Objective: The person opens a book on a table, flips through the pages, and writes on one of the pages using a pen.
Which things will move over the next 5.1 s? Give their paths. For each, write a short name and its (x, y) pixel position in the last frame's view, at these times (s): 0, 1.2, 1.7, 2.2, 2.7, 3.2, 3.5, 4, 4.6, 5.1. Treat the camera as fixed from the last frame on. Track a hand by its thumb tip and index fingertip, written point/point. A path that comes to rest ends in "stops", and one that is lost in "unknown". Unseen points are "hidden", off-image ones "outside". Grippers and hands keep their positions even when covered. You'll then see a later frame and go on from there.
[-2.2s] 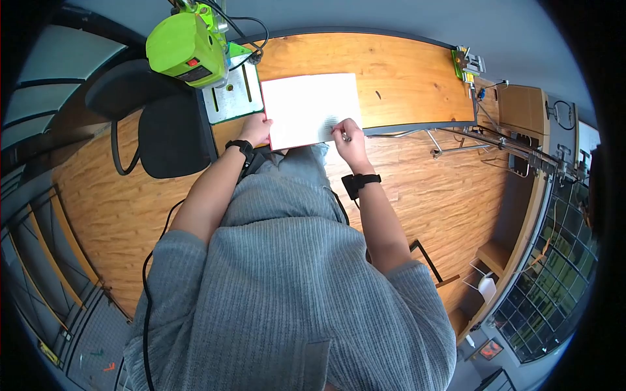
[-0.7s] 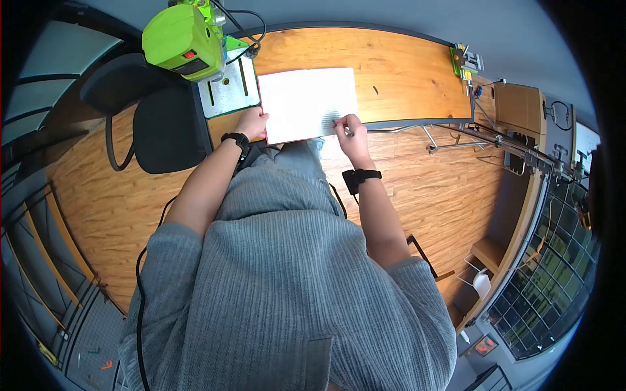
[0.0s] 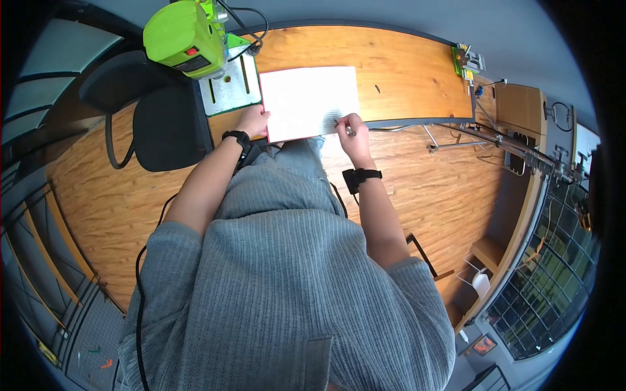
black pen: (347, 129) (349, 128) (349, 128) (348, 130) (377, 125) (352, 129) (333, 129) (356, 131) stops
right hand: (340, 122)/(342, 122) (342, 122)/(344, 123) (345, 121)/(345, 123) (343, 122)/(345, 123) (370, 115)/(368, 116) (342, 120)/(346, 120) (327, 124)/(333, 125) (346, 120)/(351, 121) (356, 120)/(360, 122) (352, 119)/(354, 119)

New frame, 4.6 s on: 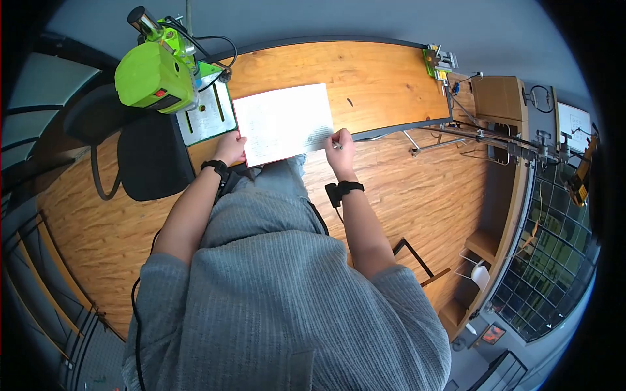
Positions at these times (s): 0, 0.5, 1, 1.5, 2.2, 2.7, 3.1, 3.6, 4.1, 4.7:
black pen: (335, 145) (331, 143) (291, 145) (286, 139) (293, 132) (286, 146) (275, 156) (265, 163) (268, 160) (271, 159)
right hand: (330, 137)/(334, 138) (325, 137)/(327, 137) (285, 142)/(287, 143) (284, 139)/(285, 138) (288, 133)/(290, 129) (283, 146)/(282, 142) (273, 153)/(275, 153) (262, 164)/(265, 162) (266, 159)/(268, 158) (267, 159)/(271, 158)

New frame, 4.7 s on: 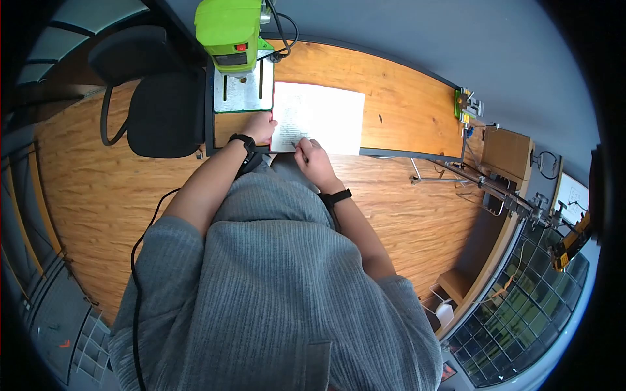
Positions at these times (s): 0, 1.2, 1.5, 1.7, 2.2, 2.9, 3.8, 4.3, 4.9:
black pen: (300, 151) (303, 150) (303, 149) (303, 150) (305, 150) (305, 149) (305, 153) (324, 135) (323, 123)
right hand: (297, 149)/(300, 149) (301, 147)/(304, 146) (301, 147)/(304, 146) (301, 147)/(304, 146) (303, 147)/(306, 147) (303, 146)/(306, 145) (302, 148)/(306, 148) (321, 133)/(322, 133) (317, 118)/(320, 117)

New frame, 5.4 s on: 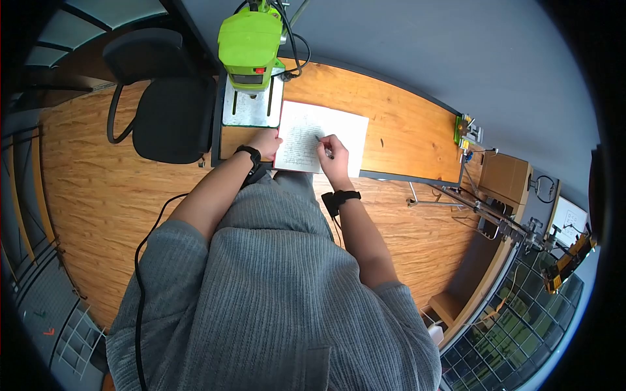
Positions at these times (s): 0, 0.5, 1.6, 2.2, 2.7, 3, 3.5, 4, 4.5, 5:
right hand: (320, 144)/(322, 142) (325, 138)/(322, 139) (324, 140)/(320, 139) (322, 140)/(319, 139) (322, 140)/(319, 141) (324, 138)/(322, 140) (329, 138)/(325, 138) (327, 140)/(324, 140) (326, 142)/(324, 143) (332, 139)/(329, 139)

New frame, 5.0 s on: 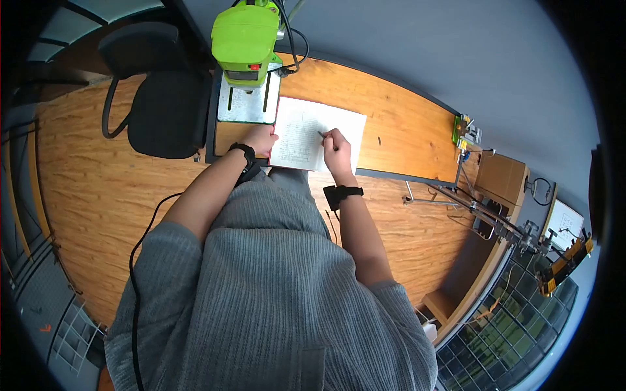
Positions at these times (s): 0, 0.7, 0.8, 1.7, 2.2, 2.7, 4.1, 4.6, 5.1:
black pen: (329, 141) (329, 142) (329, 140) (329, 146) (344, 147) (343, 178) (343, 147) stops
left hand: (278, 137)/(278, 139) (278, 137)/(278, 138) (278, 137)/(278, 138) (278, 136)/(278, 138) (277, 136)/(277, 138) (278, 137)/(274, 144) (221, 167)/(211, 148) (225, 176)/(217, 151) (227, 176)/(221, 167)
right hand: (329, 136)/(325, 136) (328, 138)/(324, 139) (331, 136)/(327, 137) (329, 141)/(325, 143) (343, 146)/(342, 141) (338, 170)/(342, 166) (335, 141)/(338, 141) stops

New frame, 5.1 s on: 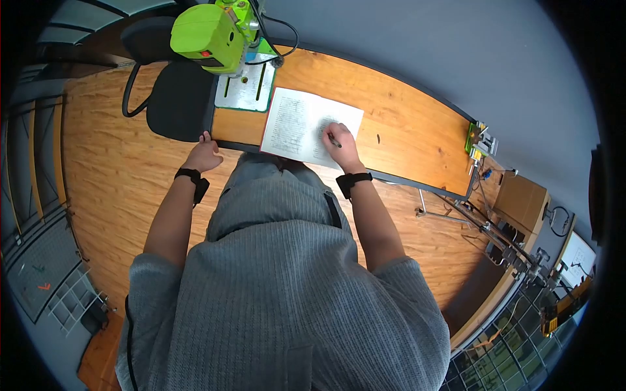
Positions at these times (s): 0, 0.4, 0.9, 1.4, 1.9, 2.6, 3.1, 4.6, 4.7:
black pen: (334, 140) (335, 140) (346, 140) (350, 153) (328, 145) (327, 148) (330, 147) (342, 146) (348, 148)
right hand: (326, 134)/(329, 133) (328, 135)/(331, 134) (337, 131)/(340, 132) (341, 145)/(344, 141) (317, 140)/(320, 141) (316, 144)/(319, 143) (318, 143)/(321, 143) (331, 137)/(333, 138) (336, 140)/(339, 140)

